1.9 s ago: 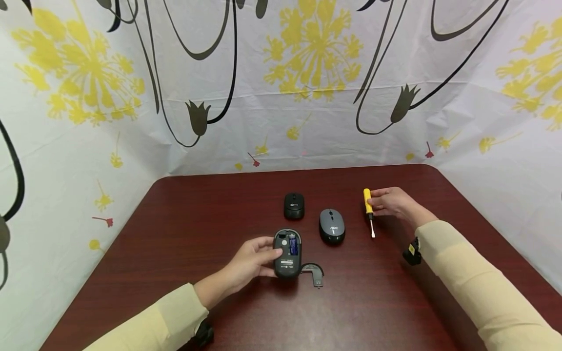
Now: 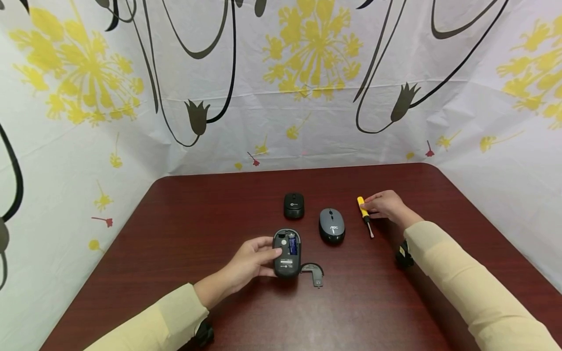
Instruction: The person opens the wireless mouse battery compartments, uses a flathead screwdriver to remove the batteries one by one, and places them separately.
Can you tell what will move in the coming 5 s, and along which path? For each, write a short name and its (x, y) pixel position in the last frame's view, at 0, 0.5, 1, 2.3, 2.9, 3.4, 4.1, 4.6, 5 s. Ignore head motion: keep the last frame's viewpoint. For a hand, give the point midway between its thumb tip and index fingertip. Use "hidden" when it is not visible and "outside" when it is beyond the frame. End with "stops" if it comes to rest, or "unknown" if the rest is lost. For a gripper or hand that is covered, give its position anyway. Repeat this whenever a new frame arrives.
right hand: (368, 204) (370, 204) (373, 204) (362, 200) (333, 214) (315, 228) (305, 240) (304, 243) (304, 245)

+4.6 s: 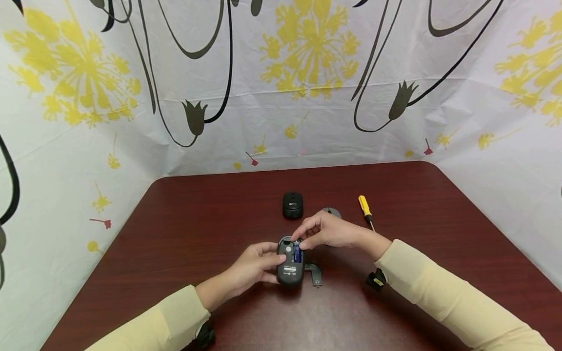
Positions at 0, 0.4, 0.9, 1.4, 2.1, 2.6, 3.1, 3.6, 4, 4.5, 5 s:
dark gray wireless mouse: (291, 260) (291, 261) (292, 262) (291, 260) (287, 258) (286, 256) (285, 256) (283, 256) (280, 254) (273, 249) (244, 226)
blue AA battery: (298, 252) (298, 254) (299, 251) (304, 231) (327, 237) (333, 252) (333, 264) (332, 269) (331, 270) (332, 271) hidden
right hand: (302, 243) (303, 245) (304, 239) (313, 221) (332, 226) (336, 243) (335, 254) (334, 258) stops

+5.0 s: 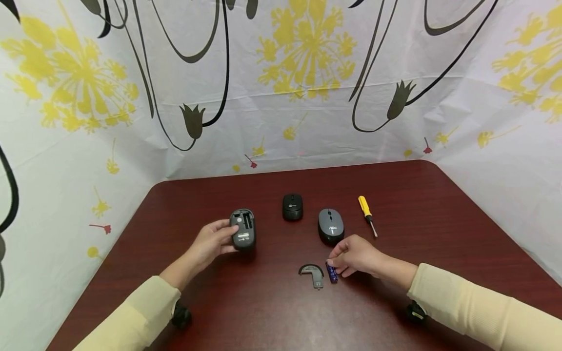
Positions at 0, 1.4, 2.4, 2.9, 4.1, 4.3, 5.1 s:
dark gray wireless mouse: (243, 229) (196, 224) stops
left hand: (242, 225) (193, 217) (193, 219) (192, 219) (188, 207) (197, 203) (268, 211)

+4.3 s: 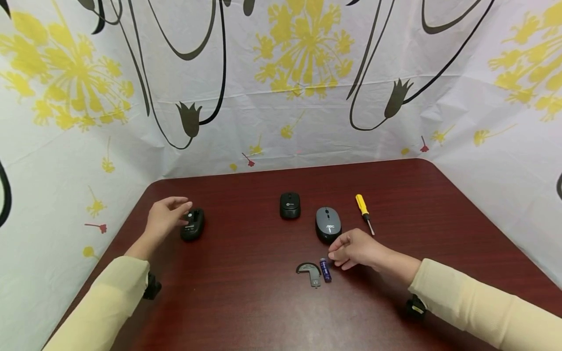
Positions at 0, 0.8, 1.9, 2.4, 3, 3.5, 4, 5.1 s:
left hand: (194, 202) (265, 210) (319, 228) (323, 228) (325, 228) (328, 227) (327, 226) (316, 222)
right hand: (335, 255) (343, 223) (342, 230) (344, 227) (343, 225) (344, 225) (344, 223) (335, 218)

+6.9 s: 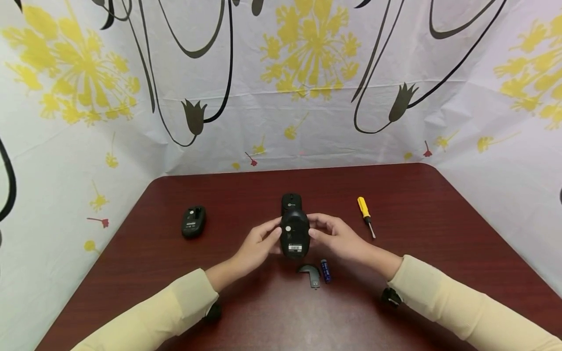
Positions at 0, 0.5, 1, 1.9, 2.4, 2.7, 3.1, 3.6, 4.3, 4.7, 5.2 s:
gray-topped black wireless mouse: (295, 235) (291, 241) (289, 244) (289, 246) stops
black curved battery cover: (298, 220) (294, 225) (292, 227) (292, 230) (292, 231) (293, 232) (293, 231) (293, 229) (291, 224) (291, 223) (292, 219)
left hand: (290, 224) (291, 232) (289, 236) (289, 240) stops
right hand: (310, 225) (306, 231) (304, 232) (294, 229) (293, 230) (294, 230) (294, 230) (294, 228) (293, 224) (292, 222) (296, 217)

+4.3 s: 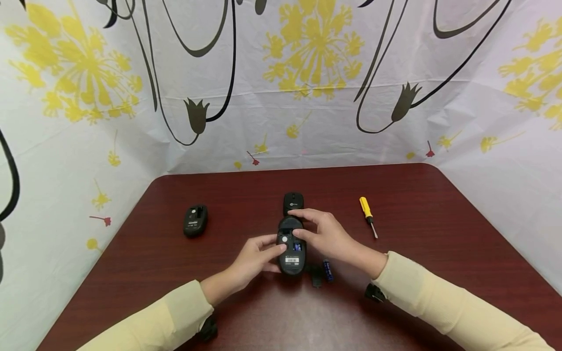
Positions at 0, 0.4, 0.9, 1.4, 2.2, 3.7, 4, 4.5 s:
black curved battery cover: (293, 223) (294, 223) (294, 219) (299, 208) (306, 216) (302, 239) stops
right hand: (296, 223) (295, 222) (298, 216) (308, 207) (315, 213) (305, 232) stops

